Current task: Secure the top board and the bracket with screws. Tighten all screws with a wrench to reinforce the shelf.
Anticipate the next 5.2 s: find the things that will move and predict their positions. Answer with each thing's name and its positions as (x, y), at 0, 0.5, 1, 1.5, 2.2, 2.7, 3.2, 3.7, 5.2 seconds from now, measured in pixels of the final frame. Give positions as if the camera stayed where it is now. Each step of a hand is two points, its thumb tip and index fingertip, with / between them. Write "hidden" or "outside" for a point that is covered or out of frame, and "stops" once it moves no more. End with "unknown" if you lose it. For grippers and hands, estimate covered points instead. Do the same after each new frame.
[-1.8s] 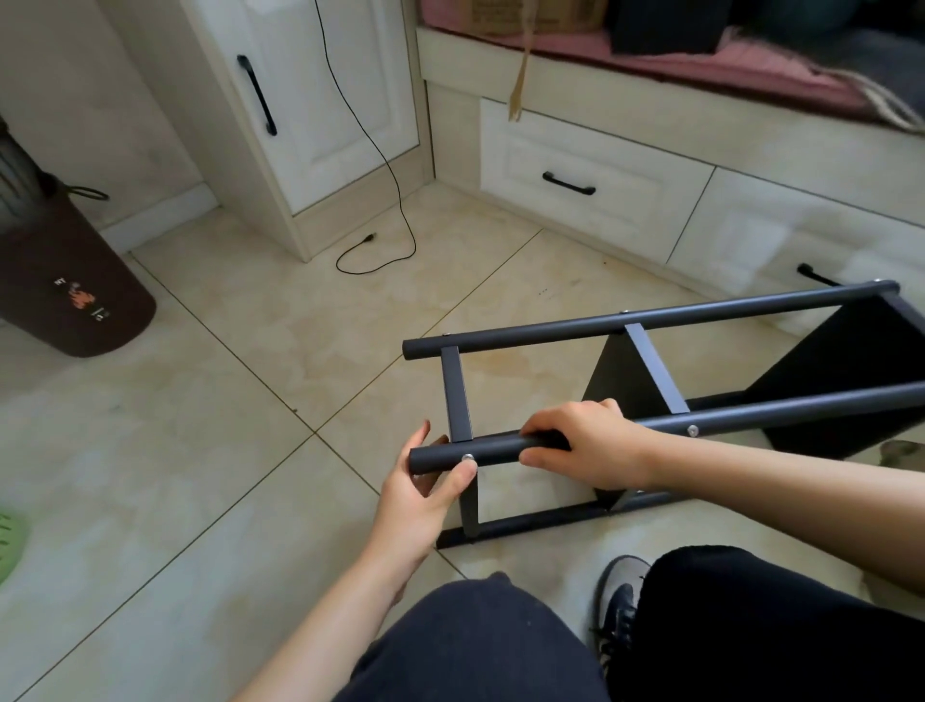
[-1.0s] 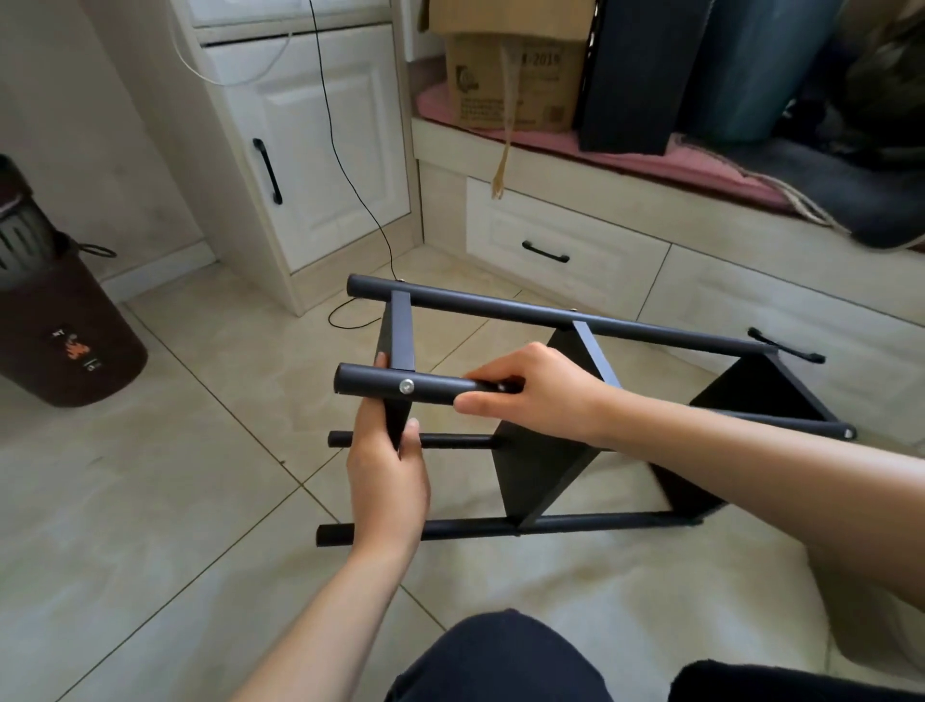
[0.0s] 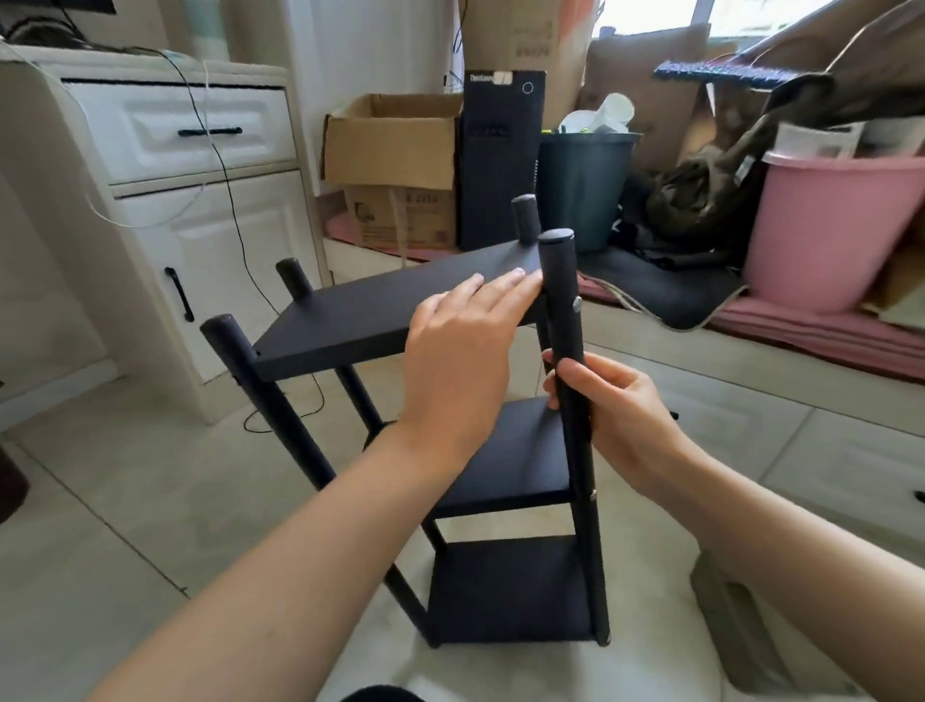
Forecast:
black three-tier shelf rack: (499, 460) (535, 480) (560, 478) (586, 483) (592, 485) (590, 496) (588, 490) (592, 484) (602, 487)
translucent brown plastic box: (766, 630) (766, 630) (766, 630) (766, 630) (774, 627) (709, 682) (730, 693) stops
left hand: (499, 320)/(526, 268) (662, 387)/(697, 340) (679, 398)/(707, 360) (692, 409)/(710, 360) (680, 416)/(703, 360) (683, 421)/(709, 364) stops
right hand: (561, 365)/(541, 359) (709, 429)/(683, 417) (746, 447)/(712, 434) (733, 508)/(714, 505) (739, 659)/(735, 635) (626, 698)/(646, 687) (667, 688)/(646, 652) outside/(643, 684) (668, 696)/(652, 675)

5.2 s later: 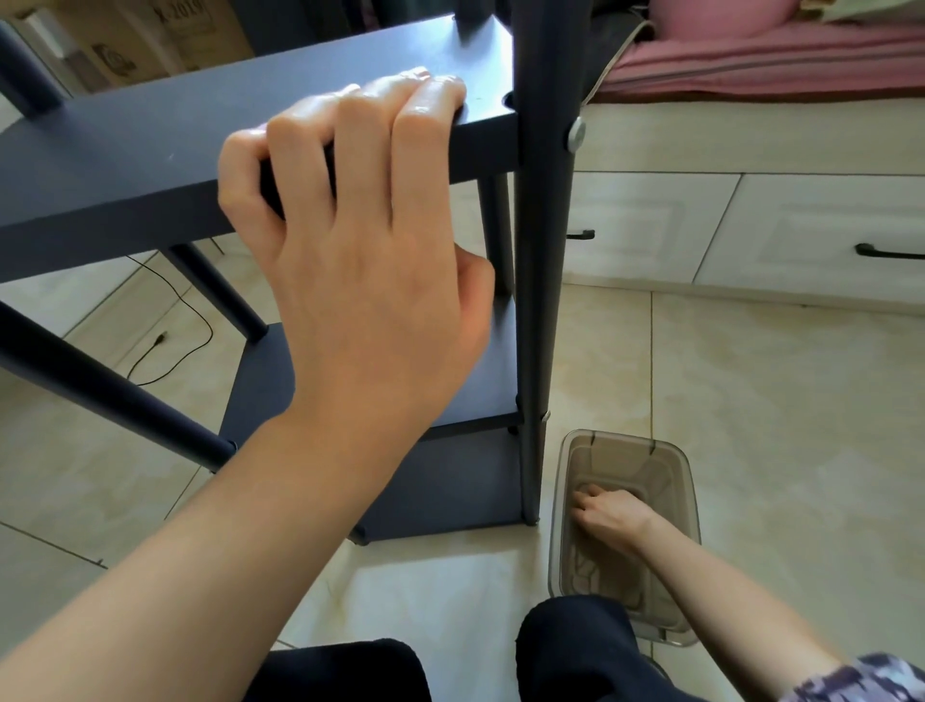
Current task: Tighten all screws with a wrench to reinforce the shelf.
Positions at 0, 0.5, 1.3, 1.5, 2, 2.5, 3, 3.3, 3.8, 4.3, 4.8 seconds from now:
black three-tier shelf rack: (289, 369) (286, 375) (233, 398) (199, 400) (209, 421) (195, 406) (91, 453) (67, 455) (77, 458) (87, 444) (51, 449)
small silver wrench: hidden hidden hidden (568, 423) (357, 281) (377, 237) (148, 245) (58, 263) (63, 206) outside (37, 180)
left hand: (419, 226)/(414, 89) (417, 222)/(410, 86) (395, 240)/(411, 90) (359, 253)/(381, 123) outside outside/(22, 357) outside outside outside outside outside
right hand: (592, 518)/(579, 502) (597, 527)/(590, 518) (584, 481)/(583, 479) (572, 439)/(569, 437) (353, 291)/(327, 306) (380, 239)/(366, 247) (133, 248)/(67, 263) (33, 272)/outside (19, 211)/outside outside outside

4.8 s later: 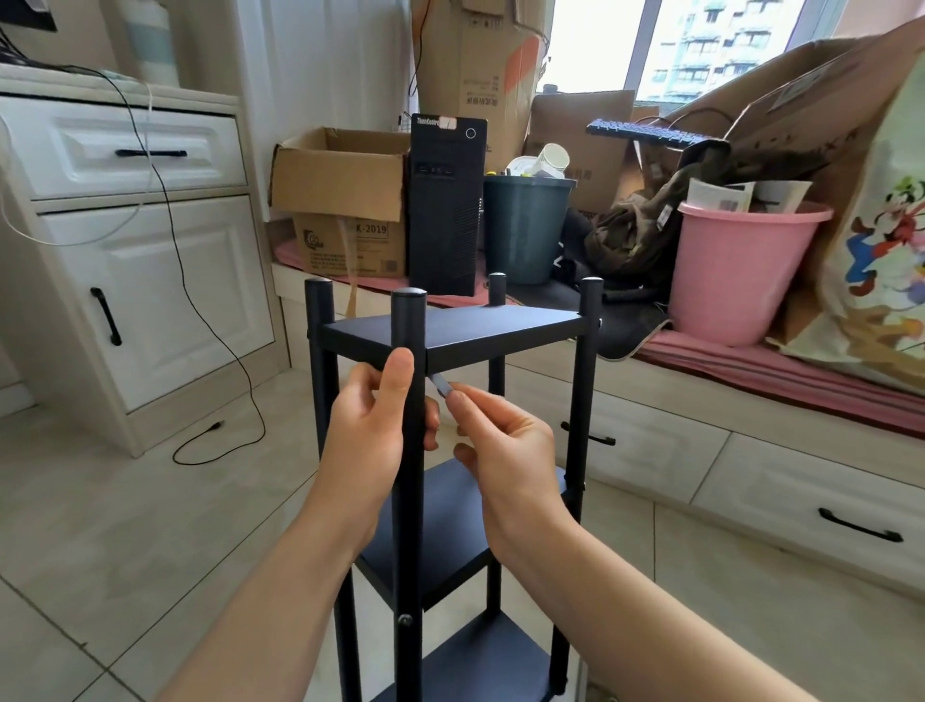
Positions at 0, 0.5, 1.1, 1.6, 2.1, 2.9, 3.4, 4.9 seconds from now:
black three-tier shelf rack: (455, 521) (469, 518) (476, 517) (469, 509) stops
small silver wrench: (442, 385) (475, 380) (466, 380) (458, 378) (462, 389) (479, 377) (460, 376) (472, 373)
left hand: (405, 349)/(418, 376) (445, 392)/(456, 395) (454, 392)/(463, 390) (444, 389)/(460, 385) (449, 387)/(462, 385) (446, 385)/(458, 388) (442, 386)/(457, 387) (442, 385)/(451, 391)
right hand: (444, 390)/(437, 383) (475, 386)/(463, 385) (463, 393)/(463, 392) (454, 386)/(444, 377) (460, 398)/(449, 415) (481, 384)/(474, 403) (461, 386)/(452, 374) (477, 378)/(473, 406)

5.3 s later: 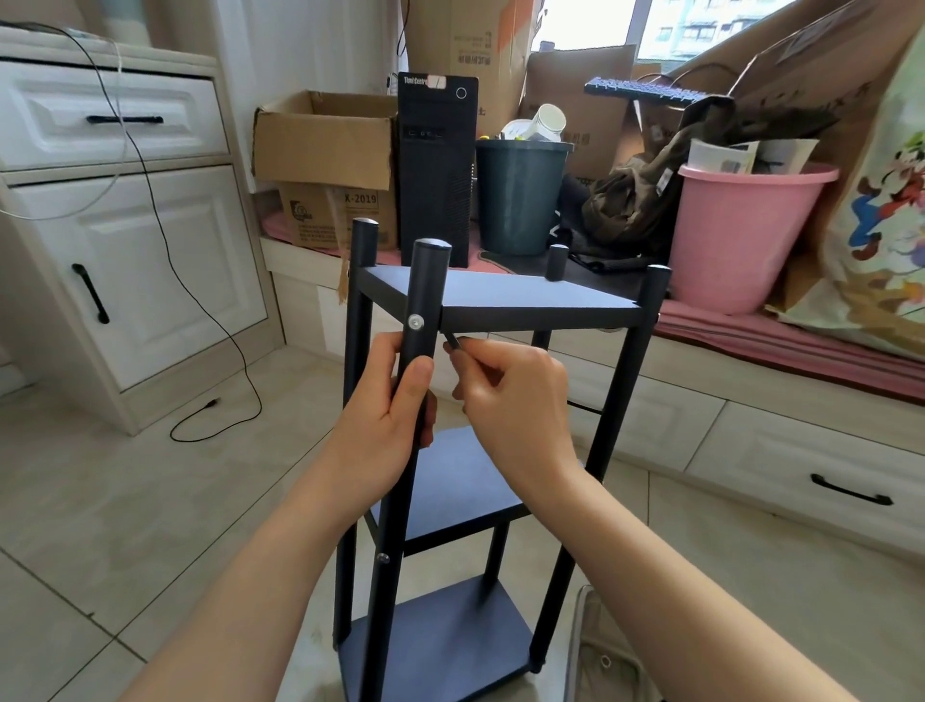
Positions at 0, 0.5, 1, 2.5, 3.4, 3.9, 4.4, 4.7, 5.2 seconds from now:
black three-tier shelf rack: (457, 481) (454, 485) (448, 488) (438, 454) (362, 469) (405, 465) (426, 488) (418, 488) (408, 482)
small silver wrench: (451, 342) (438, 345) hidden (558, 376) (446, 366) (470, 367) (458, 361) (426, 322) (402, 312)
left hand: (426, 353)/(435, 357) (424, 355)/(432, 357) (414, 356)/(427, 359) (325, 335)/(322, 322) (472, 442)/(468, 420) (414, 399)/(399, 353) (425, 392)/(425, 374) (396, 384)/(400, 373) (389, 384)/(396, 359)
right hand: (461, 347)/(456, 382) (438, 358)/(434, 348) (424, 341)/(408, 365) (557, 392)/(547, 402) (454, 388)/(442, 385) (475, 389)/(455, 381) (469, 381)/(456, 385) (437, 346)/(420, 352) (413, 326)/(401, 324)

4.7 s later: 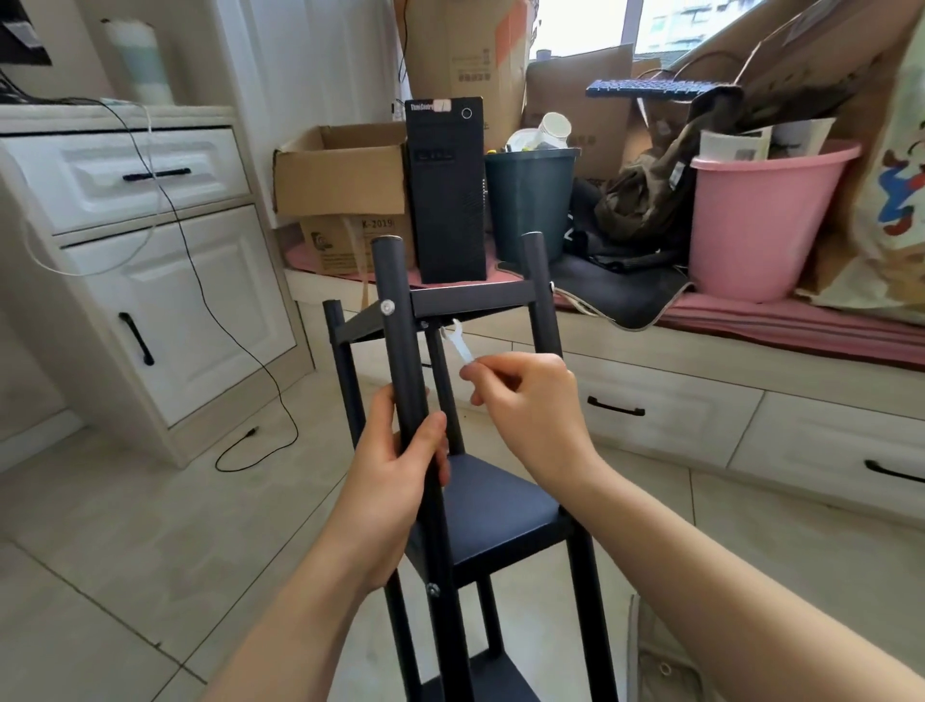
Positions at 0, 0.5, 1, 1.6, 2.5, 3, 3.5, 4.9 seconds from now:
black three-tier shelf rack: (470, 507) (459, 501) (465, 513) (469, 507) (460, 511) (453, 514) (470, 508) (458, 509)
small silver wrench: (461, 344) (438, 336) (455, 334) (455, 336) (437, 333) (450, 337) (465, 341) (447, 341)
left hand: (438, 407)/(442, 397) (431, 408)/(437, 383) (448, 422)/(451, 389) (445, 421)/(449, 377) (435, 422)/(439, 394) (433, 422)/(442, 396) (441, 427)/(448, 410) (439, 424)/(444, 388)
right hand: (474, 366)/(458, 374) (449, 349)/(437, 348) (463, 350)/(451, 344) (455, 350)/(446, 348) (441, 342)/(435, 333) (429, 338)/(423, 334) (484, 354)/(466, 353) (444, 350)/(444, 344)

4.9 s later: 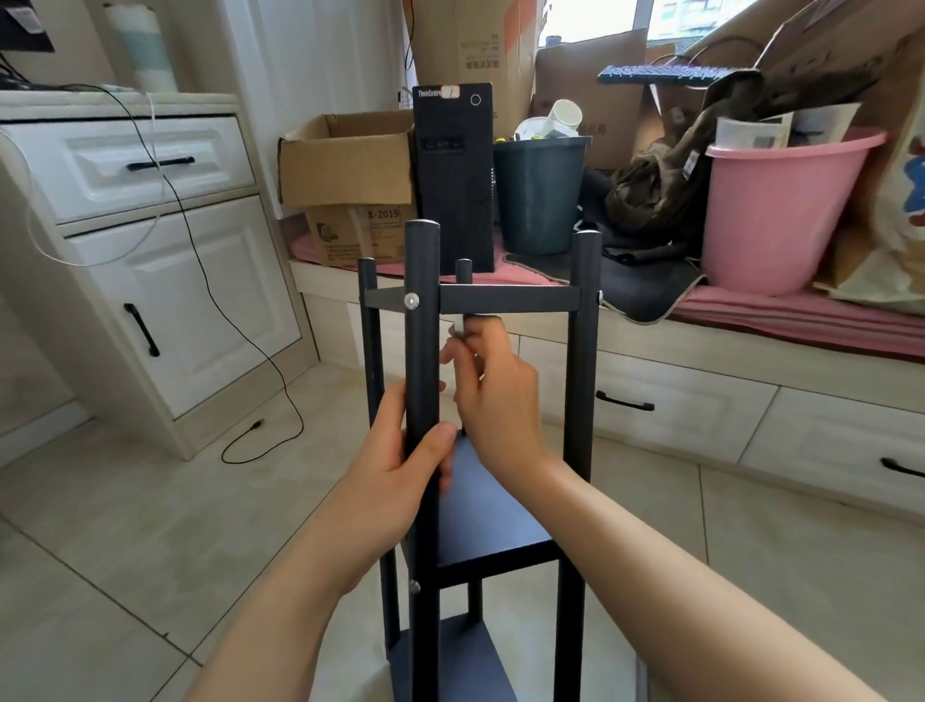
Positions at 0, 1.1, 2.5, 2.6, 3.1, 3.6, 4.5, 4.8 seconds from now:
small silver wrench: (458, 333) (474, 339) hidden hidden (439, 334) (584, 347) (519, 361) (499, 368)
left hand: (450, 418)/(455, 382) (450, 418)/(456, 387) (447, 422)/(459, 386) (445, 418)/(457, 386) (437, 413)/(446, 392) (429, 407)/(427, 404) (401, 396)/(394, 356) (395, 398)/(393, 366)
right hand: (455, 342)/(454, 337) (487, 354)/(467, 358) (454, 329)/(435, 319) (448, 325)/(432, 314) (445, 354)/(432, 369) (584, 368)/(567, 391) (521, 381)/(513, 408) (508, 384)/(495, 410)

